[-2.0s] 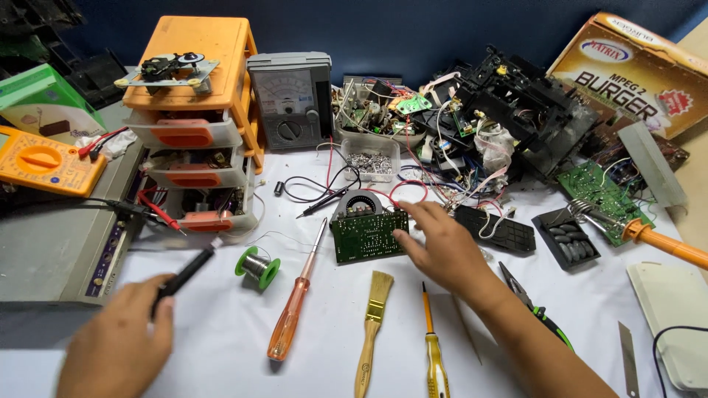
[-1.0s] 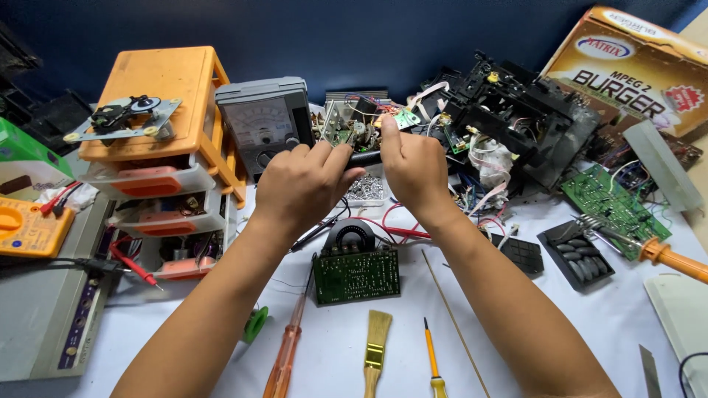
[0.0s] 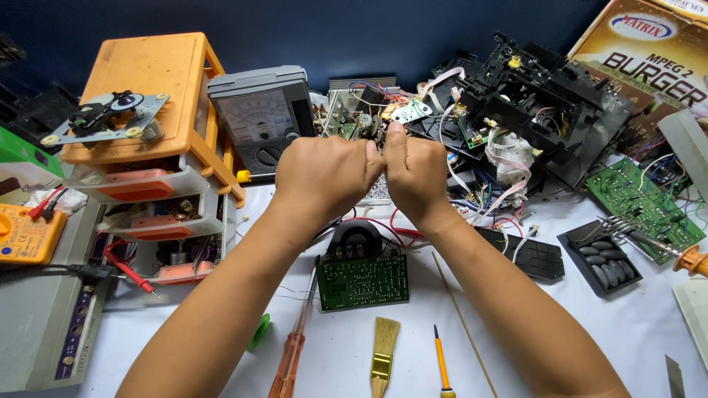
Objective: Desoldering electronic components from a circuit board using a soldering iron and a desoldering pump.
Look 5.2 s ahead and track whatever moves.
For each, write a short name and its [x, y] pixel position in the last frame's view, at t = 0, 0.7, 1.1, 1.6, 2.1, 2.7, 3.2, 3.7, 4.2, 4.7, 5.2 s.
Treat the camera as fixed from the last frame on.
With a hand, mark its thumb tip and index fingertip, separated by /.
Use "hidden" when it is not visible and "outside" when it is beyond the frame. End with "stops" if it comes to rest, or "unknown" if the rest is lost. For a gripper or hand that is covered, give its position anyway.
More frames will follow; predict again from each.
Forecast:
black desoldering pump with yellow plunger: [332, 166] [331, 167] [329, 166] [315, 163] [318, 158] [318, 156] [317, 166] [302, 170] stops
left hand: [371, 151]/[350, 172] [368, 170]/[354, 164] [364, 163]/[357, 168] [362, 163]/[341, 164] [365, 167]/[361, 139] [367, 169]/[357, 147] [354, 181]/[349, 159] [348, 170]/[338, 154] [342, 178]/[337, 159] [336, 184]/[332, 160] [334, 183]/[331, 159]
right hand: [397, 128]/[385, 175] [400, 129]/[393, 173] [400, 122]/[392, 168] [382, 126]/[378, 166] [391, 121]/[383, 163] [401, 121]/[390, 169] [386, 140]/[384, 165] [373, 149]/[368, 155] [373, 163]/[370, 151] [371, 177]/[369, 155] [372, 175]/[372, 153]

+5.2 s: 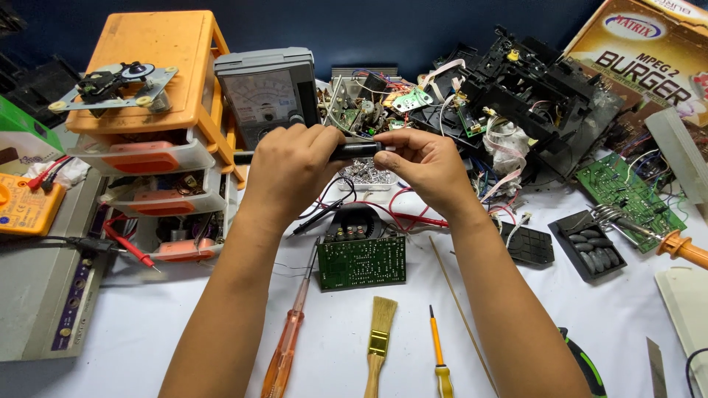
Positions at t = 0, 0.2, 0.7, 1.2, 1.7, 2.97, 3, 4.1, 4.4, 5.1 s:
left hand: [340, 165]/[339, 140] [347, 158]/[341, 139] [347, 161]/[342, 138] [353, 171]/[345, 144] [353, 158]/[345, 144] [352, 155]/[342, 148] [350, 154]/[341, 149] [354, 154]/[344, 143] [352, 160]/[347, 138] [355, 162]/[348, 139]

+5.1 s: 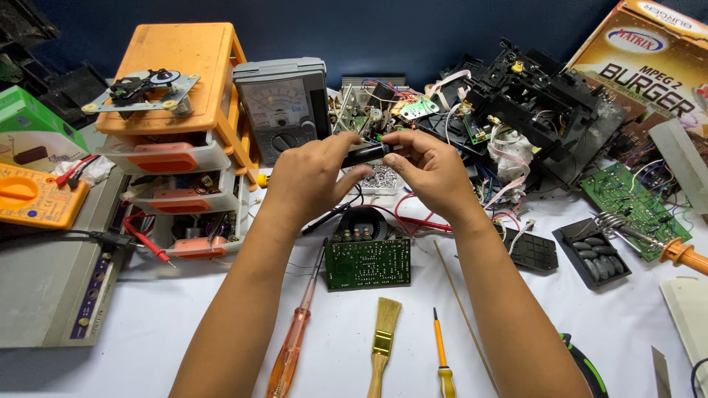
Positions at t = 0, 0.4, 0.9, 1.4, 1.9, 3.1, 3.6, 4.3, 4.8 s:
small pump nozzle cap: [388, 148] [389, 147] [391, 147] [392, 147] [390, 150] [395, 162] [397, 158] hidden hidden
left hand: [362, 167]/[356, 145] [363, 167]/[357, 143] [359, 166]/[355, 144] [360, 163]/[354, 148] [358, 165]/[352, 153] [345, 177]/[340, 160] stops
right hand: [388, 159]/[384, 138] [389, 160]/[386, 138] [389, 159]/[387, 136] [390, 158]/[389, 137] [388, 160]/[387, 139] [397, 167]/[390, 151] [399, 159]/[397, 151] [397, 161]/[401, 160] [389, 158]/[385, 148]

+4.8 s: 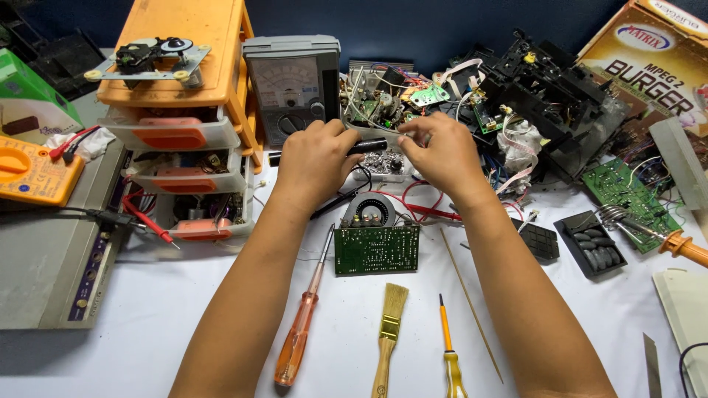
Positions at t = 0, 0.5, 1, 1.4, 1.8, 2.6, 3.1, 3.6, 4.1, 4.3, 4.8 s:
black desoldering pump with yellow plunger: [329, 151] [328, 139] [315, 135] [316, 135] [325, 133] [335, 137] [349, 116] [347, 112] [362, 132] stops
left hand: [356, 159]/[353, 143] [356, 150]/[359, 133] [340, 148]/[348, 131] [339, 135]/[347, 133] [339, 131]/[354, 131] [359, 126]/[373, 125] [364, 130]/[300, 62] [338, 103]/[333, 88] [363, 128]/[361, 114] stops
right hand: [402, 143]/[398, 133] [392, 148]/[388, 140] [416, 147]/[414, 142] [419, 149]/[423, 144] [421, 146]/[426, 140] [380, 130]/[382, 122] [406, 116]/[402, 108] [410, 114]/[407, 117] [428, 143]/[427, 136] [420, 146]/[418, 135] [413, 145]/[417, 137]

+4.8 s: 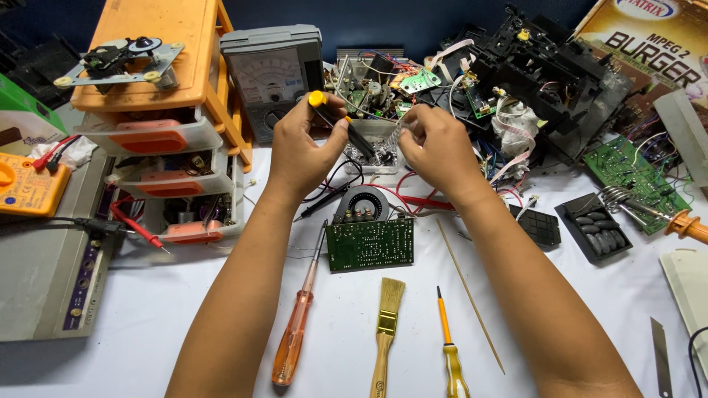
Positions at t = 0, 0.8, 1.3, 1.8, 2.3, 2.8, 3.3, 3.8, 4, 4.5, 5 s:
black desoldering pump with yellow plunger: [345, 126] [339, 118] [340, 117] [337, 119] [338, 121] [340, 122] [320, 118] [308, 110] [317, 111] [309, 107] [305, 104]
metal coil spring: [393, 136] [403, 124] [402, 131] [402, 125] [402, 120] hidden hidden hidden hidden hidden hidden
left hand: [345, 122]/[342, 106] [336, 111]/[330, 102] [339, 113]/[332, 106] [337, 113]/[333, 111] [340, 114]/[337, 109] [339, 114]/[336, 105] [318, 109]/[316, 91] [285, 99]/[266, 69] [296, 104]/[279, 67] [223, 90]/[283, 65] [275, 88]/[305, 75]
right hand: [403, 134]/[406, 125] [421, 117]/[419, 116] [410, 129]/[414, 131] [409, 134]/[417, 119] [398, 136]/[398, 121] [393, 137]/[390, 125] [389, 149]/[389, 135] [421, 109]/[415, 101] [397, 127]/[400, 78] [353, 135]/[357, 118] [346, 129]/[344, 111]

